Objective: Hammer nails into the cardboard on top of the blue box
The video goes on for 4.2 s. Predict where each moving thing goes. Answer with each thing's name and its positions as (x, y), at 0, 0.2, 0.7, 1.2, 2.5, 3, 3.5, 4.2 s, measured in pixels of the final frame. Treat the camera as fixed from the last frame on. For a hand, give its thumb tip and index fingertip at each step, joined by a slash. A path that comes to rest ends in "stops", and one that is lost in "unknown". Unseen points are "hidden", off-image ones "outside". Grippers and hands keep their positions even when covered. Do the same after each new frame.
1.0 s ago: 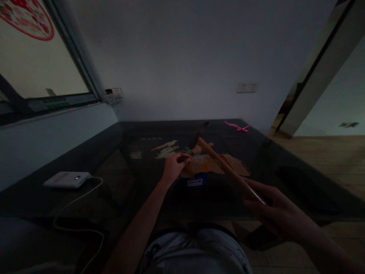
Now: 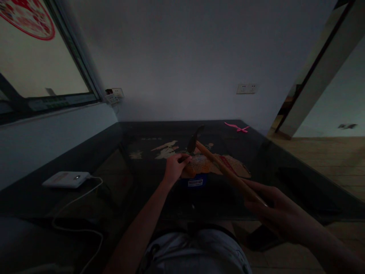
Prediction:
wooden-handled claw hammer: (226, 170) (226, 176) (228, 173) (228, 171) (228, 178) (227, 172) stops

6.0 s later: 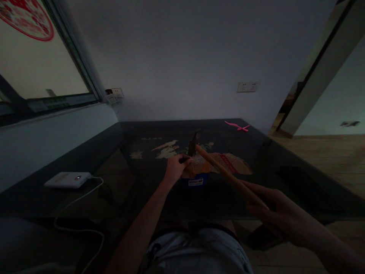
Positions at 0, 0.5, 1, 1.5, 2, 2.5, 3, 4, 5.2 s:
wooden-handled claw hammer: (226, 174) (225, 177) (229, 178) (238, 178) stops
small metal nail: hidden hidden hidden hidden hidden hidden hidden (157, 185) (158, 165)
left hand: (190, 160)/(191, 160) (190, 161)/(190, 160) (190, 160)/(191, 159) (190, 160)/(191, 159) (190, 161)/(191, 159) (179, 157)/(177, 147) (162, 186)/(161, 187) (152, 189)/(153, 189) (157, 166)/(154, 162)
right hand: (245, 204)/(232, 180) (243, 205)/(231, 183) (250, 211)/(237, 187) (256, 212)/(243, 188) (257, 213)/(244, 188) (259, 211)/(247, 189) (255, 212)/(244, 190) (257, 212)/(246, 192) (256, 215)/(244, 193)

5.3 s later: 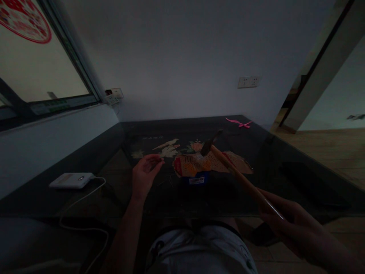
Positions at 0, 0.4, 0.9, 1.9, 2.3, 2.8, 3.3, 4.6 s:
wooden-handled claw hammer: (240, 177) (240, 177) (234, 174) (230, 167) (231, 170) (229, 176) (230, 171) (229, 176)
small metal nail: (163, 160) (190, 150) (193, 155) (191, 156) (192, 157) (192, 157) (192, 157) hidden
left hand: (162, 163)/(158, 157) (190, 151)/(189, 150) (192, 157)/(192, 155) stops
right hand: (258, 212)/(245, 189) (257, 211)/(245, 189) (252, 207)/(239, 185) (245, 200)/(236, 179) (248, 201)/(238, 179) (245, 202)/(235, 182) stops

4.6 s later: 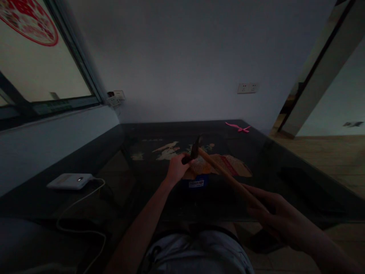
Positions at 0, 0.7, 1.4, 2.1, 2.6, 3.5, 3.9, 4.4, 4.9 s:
wooden-handled claw hammer: (229, 179) (228, 177) (229, 175) (229, 175) (238, 181) (240, 188) (252, 187) (242, 194) (249, 193)
small metal nail: hidden hidden hidden hidden hidden hidden (162, 169) (176, 152) (196, 156)
left hand: (192, 161)/(192, 160) (192, 161)/(192, 159) (192, 161)/(192, 159) (192, 161)/(192, 160) (192, 161)/(192, 150) (156, 183)/(156, 185) (157, 170)/(156, 171) (176, 151)/(173, 150) (194, 156)/(196, 154)
right hand: (245, 205)/(235, 184) (245, 205)/(234, 184) (245, 204)/(235, 184) (245, 205)/(234, 185) (256, 218)/(246, 198) (254, 229)/(248, 209) (270, 243)/(248, 209) (249, 249)/(231, 222) (254, 238)/(236, 220)

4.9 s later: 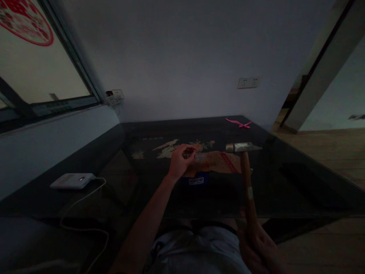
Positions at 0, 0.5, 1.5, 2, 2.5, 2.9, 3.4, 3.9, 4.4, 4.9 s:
wooden-handled claw hammer: (249, 190) (245, 175) (234, 165) (232, 169) stops
left hand: (194, 154)/(195, 151) (195, 157)/(197, 154) (196, 159)/(196, 158) stops
right hand: (254, 235)/(236, 217) (248, 216)/(243, 195) (247, 192)/(239, 171) (246, 193)/(235, 171) (247, 192)/(235, 171) (246, 190)/(236, 165) (247, 192)/(235, 172) (247, 193)/(234, 175) (247, 191)/(235, 168) (247, 193)/(236, 175)

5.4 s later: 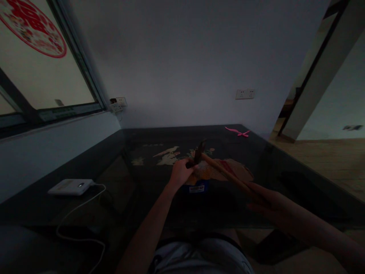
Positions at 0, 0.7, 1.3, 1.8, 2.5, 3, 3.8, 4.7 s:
wooden-handled claw hammer: (232, 179) (231, 179) (232, 176) (230, 180) (247, 194) (239, 197) (241, 198) (242, 199)
left hand: (195, 166)/(195, 165) (195, 167)/(195, 165) (195, 167)/(196, 165) (195, 167)/(195, 165) (197, 167)/(198, 164) (164, 174)/(165, 174) (168, 181)/(167, 183) (170, 190)/(171, 188)
right hand: (247, 202)/(236, 187) (247, 203)/(235, 187) (246, 202)/(236, 184) (245, 203)/(234, 187) (261, 229)/(253, 209) (248, 234)/(242, 213) (252, 236)/(246, 214) (251, 234)/(246, 213)

